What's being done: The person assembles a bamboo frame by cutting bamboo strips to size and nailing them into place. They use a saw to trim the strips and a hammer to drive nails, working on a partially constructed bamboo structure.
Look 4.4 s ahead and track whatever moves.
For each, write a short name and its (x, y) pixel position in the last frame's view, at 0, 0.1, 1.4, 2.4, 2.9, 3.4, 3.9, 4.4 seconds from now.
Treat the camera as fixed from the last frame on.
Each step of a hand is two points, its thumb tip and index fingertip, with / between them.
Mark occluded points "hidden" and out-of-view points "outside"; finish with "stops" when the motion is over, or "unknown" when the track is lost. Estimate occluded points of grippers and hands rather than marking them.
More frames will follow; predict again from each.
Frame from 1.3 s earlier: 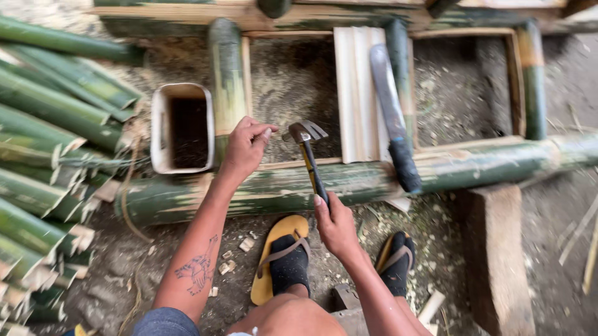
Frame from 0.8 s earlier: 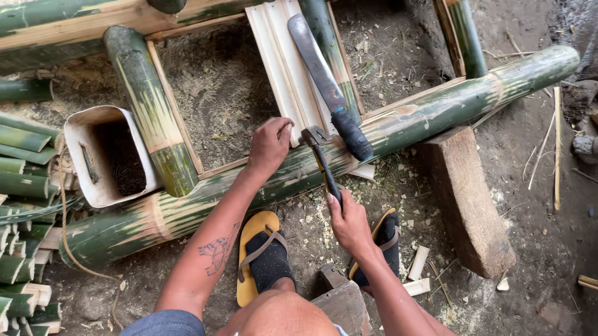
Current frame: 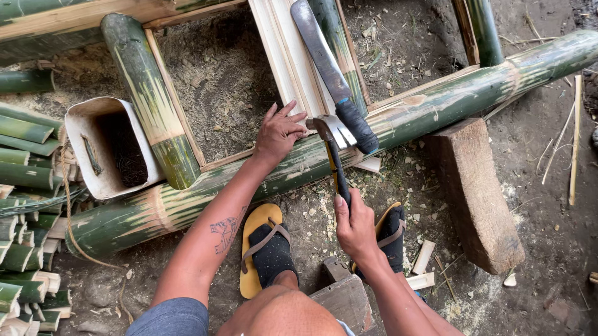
claw hammer with black and yellow handle: (335, 159) (327, 161) (340, 157) (108, 245) (56, 289) (67, 277) (96, 257) (77, 243)
left hand: (305, 135)/(304, 138) (306, 135)/(306, 137) (306, 111)/(297, 115) (66, 234)/(67, 224) (15, 301)/(5, 293) (16, 292)/(13, 283) (22, 244)/(25, 236) outside
right hand: (337, 196)/(339, 201) (333, 194)/(338, 202) (341, 190)/(345, 192) (143, 271)/(160, 256) (103, 298)/(103, 275) (112, 288)/(112, 266) (138, 266)/(135, 245) (122, 257)/(120, 233)

